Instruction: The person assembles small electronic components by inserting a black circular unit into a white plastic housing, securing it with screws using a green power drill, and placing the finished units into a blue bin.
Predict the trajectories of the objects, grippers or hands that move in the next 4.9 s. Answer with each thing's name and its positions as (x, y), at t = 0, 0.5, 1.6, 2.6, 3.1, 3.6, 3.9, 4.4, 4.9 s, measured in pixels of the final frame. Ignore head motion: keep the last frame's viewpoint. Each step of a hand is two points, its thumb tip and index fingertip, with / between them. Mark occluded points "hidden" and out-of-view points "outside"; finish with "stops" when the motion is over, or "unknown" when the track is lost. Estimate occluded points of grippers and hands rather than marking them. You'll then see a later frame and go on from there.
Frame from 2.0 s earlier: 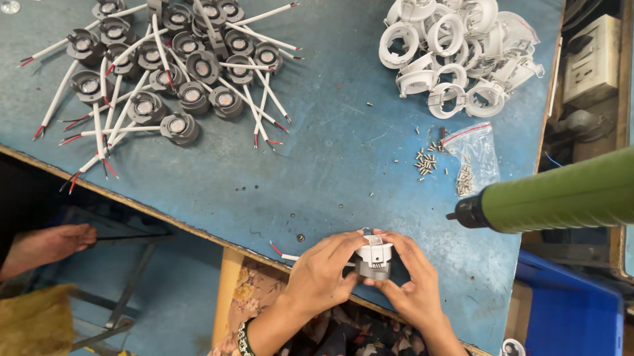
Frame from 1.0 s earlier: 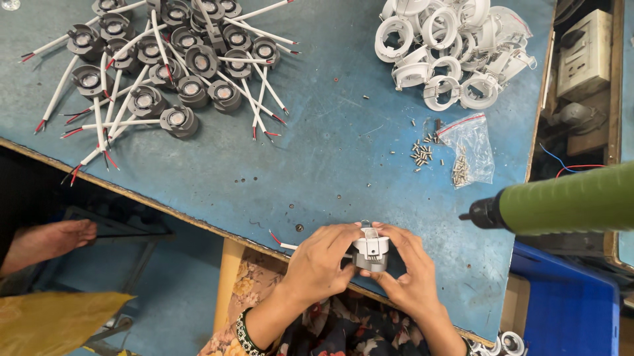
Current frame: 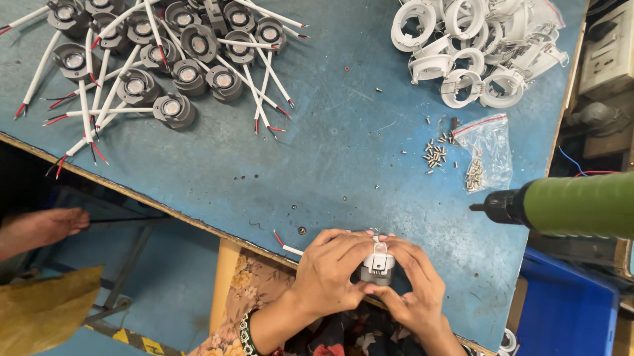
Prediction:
white housing with dark wired light unit: (377, 266) (381, 264) (372, 278) (368, 265) (365, 274) (371, 276) stops
small metal screw: hidden hidden hidden hidden hidden hidden (432, 171) (413, 210) (388, 263)
left hand: (374, 281)/(376, 243) (387, 305)/(380, 245) (371, 296)/(372, 254) (362, 278)/(366, 239) (373, 294)/(379, 251) (377, 297)/(386, 259) (378, 294)/(385, 256) (378, 295)/(385, 257) (379, 289)/(382, 253)
right hand: (364, 283)/(386, 245) (390, 316)/(401, 241) (357, 298)/(386, 251) (354, 282)/(384, 245) (406, 263)/(416, 231) (432, 180)/(436, 173) (429, 179)/(435, 174) (417, 217)/(419, 213) (382, 275)/(392, 260)

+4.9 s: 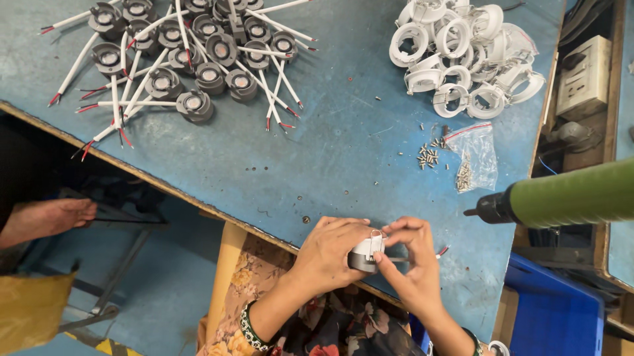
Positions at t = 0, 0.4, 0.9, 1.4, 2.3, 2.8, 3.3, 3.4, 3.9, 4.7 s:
white housing with dark wired light unit: (368, 252) (367, 252) (374, 253) (375, 251) (375, 250) (376, 247) (370, 257) (376, 267) (386, 265) (369, 276)
green power drill: (565, 196) (565, 196) (556, 240) (491, 282) (452, 262) (444, 268) (550, 275) (582, 278) (542, 143) (542, 143)
left hand: (373, 267)/(376, 233) (374, 269)/(380, 236) (378, 267)/(381, 236) (380, 267)/(383, 235) (380, 263)/(386, 232) (377, 256)/(382, 229) (374, 271)/(385, 237) (381, 281)/(392, 252) (389, 297)/(378, 248) (381, 313)/(386, 254)
right hand: (376, 255)/(385, 241) (518, 217)/(524, 200) (613, 239)/(600, 222) (592, 305)/(576, 279) (522, 293)/(534, 269) (517, 274)/(504, 293) (616, 345)/(575, 232) (558, 332)/(567, 249) (385, 291)/(406, 253) (439, 296)/(452, 249)

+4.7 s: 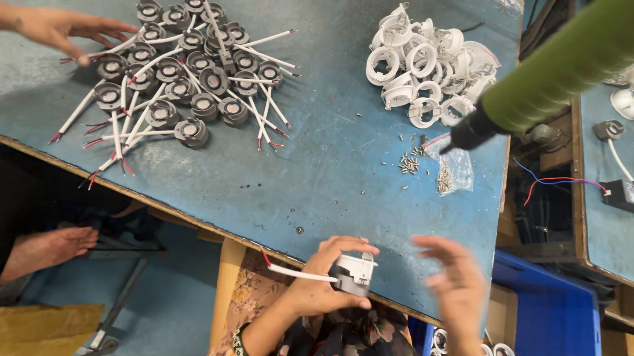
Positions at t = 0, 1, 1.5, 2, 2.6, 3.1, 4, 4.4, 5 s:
white housing with dark wired light unit: (354, 274) (346, 260) (344, 253) (341, 247) (342, 251) (343, 250) (345, 250) stops
small metal screw: hidden hidden hidden hidden (396, 185) (405, 181) (420, 166) (383, 226) hidden
left hand: (367, 308)/(368, 252) (321, 280)/(319, 226) (343, 268)/(337, 232) (347, 263)/(335, 227) (350, 271)/(350, 221) (351, 268)/(347, 224) (353, 268)/(349, 222) (352, 267)/(350, 222) (358, 268)/(352, 218)
right hand: (418, 286)/(428, 242) (351, 281)/(360, 241) (336, 274)/(353, 235) (336, 265)/(351, 230) (400, 195)/(403, 183) (405, 185)/(407, 179) (421, 170)/(422, 167) (390, 229)/(388, 226) (408, 232)/(408, 215)

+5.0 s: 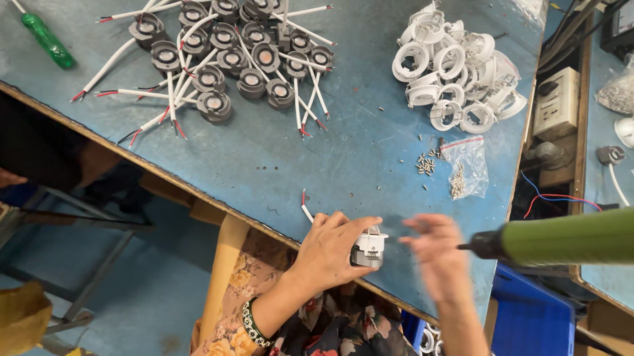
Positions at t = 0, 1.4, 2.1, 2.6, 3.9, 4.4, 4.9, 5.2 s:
white housing with dark wired light unit: (369, 248) (380, 245) (380, 246) (379, 243) (370, 256) (382, 225) stops
green power drill: (565, 240) (471, 264) (445, 251) (423, 240) outside stops
left hand: (375, 270)/(377, 220) (376, 262)/(382, 232) (378, 262)/(385, 232) (376, 259)/(383, 227) (362, 275)/(370, 237) (358, 254)/(381, 237) (345, 248)/(351, 229) (339, 245)/(344, 228)
right hand: (429, 240)/(430, 224) (547, 291)/(534, 272) (530, 270)/(510, 271) (500, 265)/(495, 271) (501, 264)/(502, 228) (438, 263)/(453, 243) (368, 249)/(386, 227) (370, 245)/(381, 232)

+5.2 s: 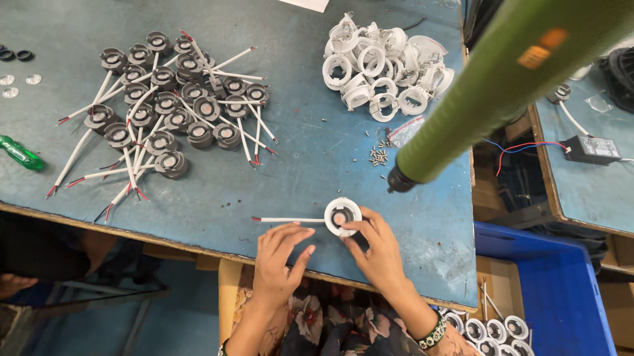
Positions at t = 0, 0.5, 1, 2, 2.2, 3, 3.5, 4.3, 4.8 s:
white housing with dark wired light unit: (343, 217) (417, 260) (526, 296) (506, 274) (521, 282) hidden hidden hidden hidden
left hand: (310, 248)/(309, 231) (298, 240)/(296, 229) (382, 283)/(386, 268) unknown
right hand: (343, 240)/(347, 224) (420, 288)/(428, 272) (523, 294)/(522, 299) (488, 271)/(505, 278) (488, 282)/(508, 286) (520, 241)/(518, 240) (406, 234)/(400, 228) (398, 242)/(394, 235) (398, 242)/(398, 235)

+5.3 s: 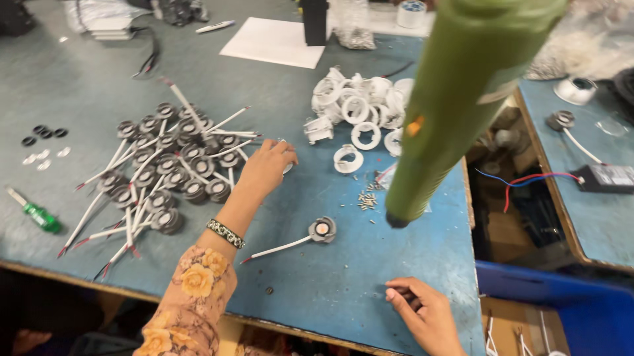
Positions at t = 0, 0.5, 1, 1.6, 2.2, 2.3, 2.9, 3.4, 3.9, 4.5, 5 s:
dark round unit with white cable: (322, 229) (322, 229) (322, 229) (322, 229) (322, 229) (322, 229) (322, 229) (322, 229) (322, 229) (322, 229) (322, 242)
white plastic ring housing: (348, 158) (348, 158) (348, 158) (348, 158) (348, 158) (348, 158) (348, 158) (355, 147) (318, 196) (309, 205) (288, 240)
white plastic ring housing: (286, 160) (261, 151) (280, 154) stops
left hand: (280, 170)/(294, 163) (256, 152)/(267, 142) (282, 191)/(289, 186) (368, 191)/(370, 179) (337, 202)/(339, 191) (337, 204)/(337, 196) (349, 181)/(361, 174) (334, 164)/(340, 155) (315, 214)/(318, 195) (311, 220)/(306, 180) (285, 250)/(293, 206)
right hand: (390, 295)/(389, 286) (396, 290)/(393, 284) (390, 294)/(389, 286) (386, 298)/(389, 294) (381, 299)/(382, 289) (380, 299)/(381, 289) (382, 297)/(382, 287) (383, 298)/(383, 286) (385, 299)/(384, 288) (342, 258)/(342, 234) (324, 260)/(320, 228)

